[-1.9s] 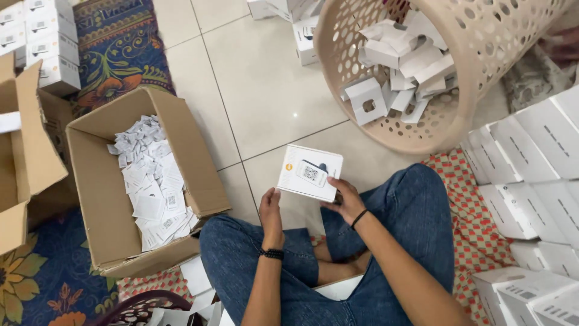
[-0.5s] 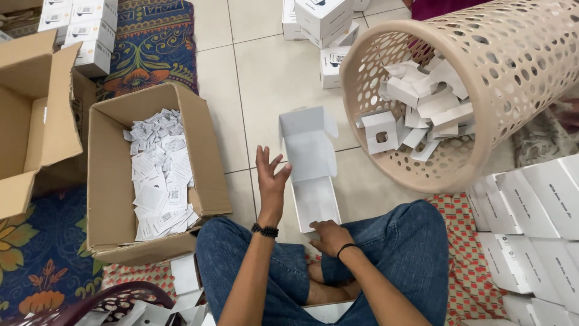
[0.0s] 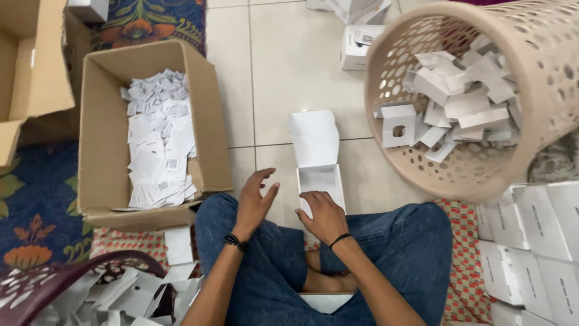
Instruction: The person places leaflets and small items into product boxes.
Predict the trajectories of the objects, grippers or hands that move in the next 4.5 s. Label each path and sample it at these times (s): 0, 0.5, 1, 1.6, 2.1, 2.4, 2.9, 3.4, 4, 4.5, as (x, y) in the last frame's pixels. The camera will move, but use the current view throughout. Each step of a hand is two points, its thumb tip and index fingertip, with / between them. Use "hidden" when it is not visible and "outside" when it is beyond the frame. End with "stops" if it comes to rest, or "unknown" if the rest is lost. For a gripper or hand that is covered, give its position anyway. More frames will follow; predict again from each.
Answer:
white printed leaflets: hidden hidden hidden (220, 169) (212, 170) (211, 170) (212, 158) (219, 149) (199, 158) (197, 166)
left hand: (279, 185)/(274, 169) (184, 171)/(175, 171) (188, 173)/(178, 170) (191, 194)/(188, 180) (179, 164)/(179, 156) (176, 156)/(177, 147) (170, 163)/(163, 158) (178, 157)/(179, 158) (189, 138)/(180, 124) (189, 140)/(185, 135)
right hand: (299, 213)/(303, 196) (198, 195)/(197, 182) (200, 204)/(199, 199) (222, 174)/(220, 170) (217, 176)/(220, 172) (216, 175)/(220, 175) (215, 168)/(213, 169) (219, 159)/(229, 142) (206, 165)/(209, 158) (206, 171)/(207, 161)

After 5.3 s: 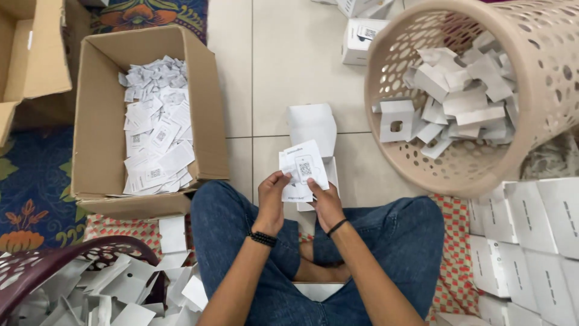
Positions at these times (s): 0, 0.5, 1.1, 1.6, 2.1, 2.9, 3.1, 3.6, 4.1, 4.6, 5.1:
white printed leaflets: (303, 170) (316, 182) (325, 183) (318, 183) (323, 177) (323, 177) (323, 177) (323, 177) (323, 177) (323, 177) hidden
white cardboard insert with round hole: (396, 120) (396, 120) (396, 120) (396, 120) (396, 120) (395, 134) (393, 155) (391, 180) (342, 174) (347, 191) (343, 184)
white folded cardboard insert with slot: hidden hidden hidden hidden hidden hidden (407, 156) (400, 158) (393, 161) (359, 145) (359, 145)
left hand: (290, 176)/(293, 175) (301, 187)/(305, 185) (310, 190)/(314, 184) (306, 194)/(293, 181) (352, 207)/(354, 188) (340, 210)/(340, 196) (340, 210)/(341, 196) (388, 217)/(371, 171) (322, 176)/(322, 175) (324, 190)/(326, 189) (332, 186)/(316, 168)
right hand: (312, 179)/(305, 176) (326, 190)/(319, 188) (322, 194)/(323, 188) (319, 193)/(322, 183) (399, 158)/(407, 149) (399, 160)/(423, 141) (402, 175)/(424, 153) (391, 205)/(413, 187) (403, 176)/(419, 163) (352, 194)/(364, 170) (355, 189)/(363, 186)

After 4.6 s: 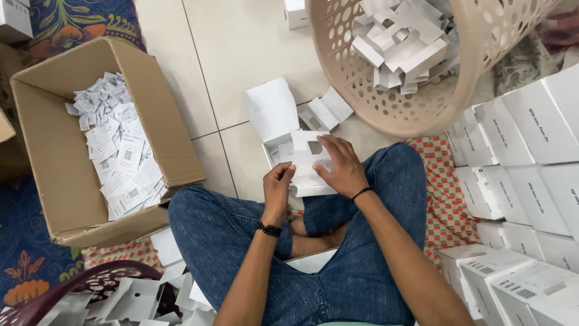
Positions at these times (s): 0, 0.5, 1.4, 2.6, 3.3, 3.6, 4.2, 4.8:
white product box with hinged lid: (279, 136) (279, 136) (283, 144) (283, 146) (285, 148) (283, 150) (284, 140) (284, 140)
white cardboard insert with round hole: (312, 163) (306, 157) (291, 158) (292, 155) (292, 158) (289, 160) (273, 160) (273, 160)
left hand: (292, 167)/(295, 166) (295, 162)/(276, 148) (278, 149)/(284, 139) (283, 158)/(288, 150) (285, 161)/(285, 157) (282, 175)/(286, 166) (154, 275)/(144, 269) (164, 293)/(159, 283)
right hand: (317, 165)/(322, 138) (321, 159)/(330, 154) (299, 195)/(301, 180) (303, 198)/(300, 180) (302, 198)/(300, 181) (303, 200)/(300, 182) (149, 263)/(139, 249) (129, 282)/(126, 282)

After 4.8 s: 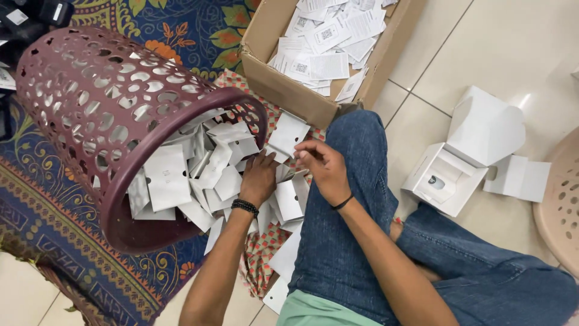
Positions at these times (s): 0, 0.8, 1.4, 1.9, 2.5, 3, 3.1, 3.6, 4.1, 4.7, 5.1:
white product box with hinged lid: (452, 170) (452, 170) (452, 170) (451, 182) (452, 183) (439, 175) (437, 175) (438, 176) (437, 174) (440, 175) (442, 173)
white folded cardboard cover flap: (282, 170) (414, 186) (485, 209) (463, 199) (463, 196) (456, 187) (458, 186) (457, 185) (456, 189) (453, 184) (452, 183)
left hand: (271, 174)/(273, 163) (429, 180)/(430, 125) (469, 201)/(479, 190) (446, 189)/(448, 180) (452, 196)/(463, 182) (464, 215)/(487, 202) (465, 214)/(490, 196) (460, 213)/(486, 190) (467, 212)/(486, 194) (458, 212)/(481, 189) (438, 213)/(483, 194)
right hand: (301, 155)/(296, 151) (408, 207)/(428, 175) (505, 219)/(498, 212) (480, 213)/(490, 208) (469, 216)/(488, 207) (454, 223)/(460, 213) (452, 221)/(457, 212) (450, 220)/(452, 213) stops

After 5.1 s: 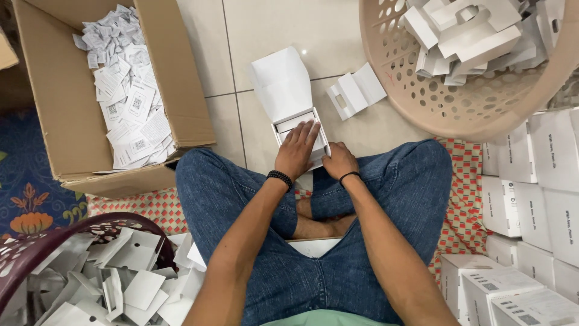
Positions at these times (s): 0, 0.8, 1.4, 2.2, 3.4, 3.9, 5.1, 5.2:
white product box with hinged lid: (297, 125) (295, 127) (301, 123) (308, 140) (301, 136) (302, 135) outside outside
left hand: (312, 162)/(318, 123) (307, 144)/(306, 127) (255, 88)/(252, 88) (283, 121)/(276, 112) (266, 135)/(271, 127) (288, 144)/(273, 128) (289, 131)/(268, 93) (289, 134)/(269, 97)
right hand: (326, 157)/(328, 150) (323, 160)/(325, 152) (319, 91)/(322, 87) (335, 106)/(322, 106) (335, 128)/(333, 116) (319, 145)/(327, 123) outside outside

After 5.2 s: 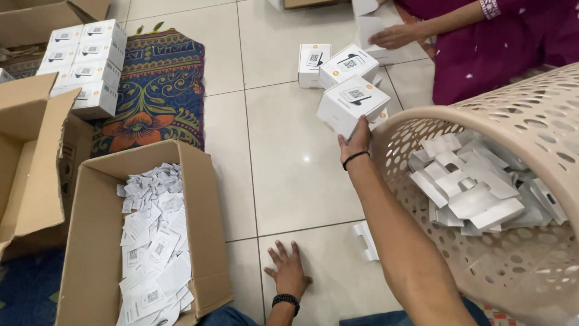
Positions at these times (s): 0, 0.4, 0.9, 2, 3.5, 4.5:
white product box with hinged lid: (353, 106) (378, 98) stops
white product box with hinged lid: hidden hidden hidden hidden (344, 319) (324, 266)
left hand: (311, 282)/(291, 241) (313, 281)/(292, 240) (318, 298)/(305, 269) outside outside (322, 311)/(299, 287)
right hand: (359, 114)/(359, 117) (353, 198)/(352, 187) outside/(423, 312) unknown

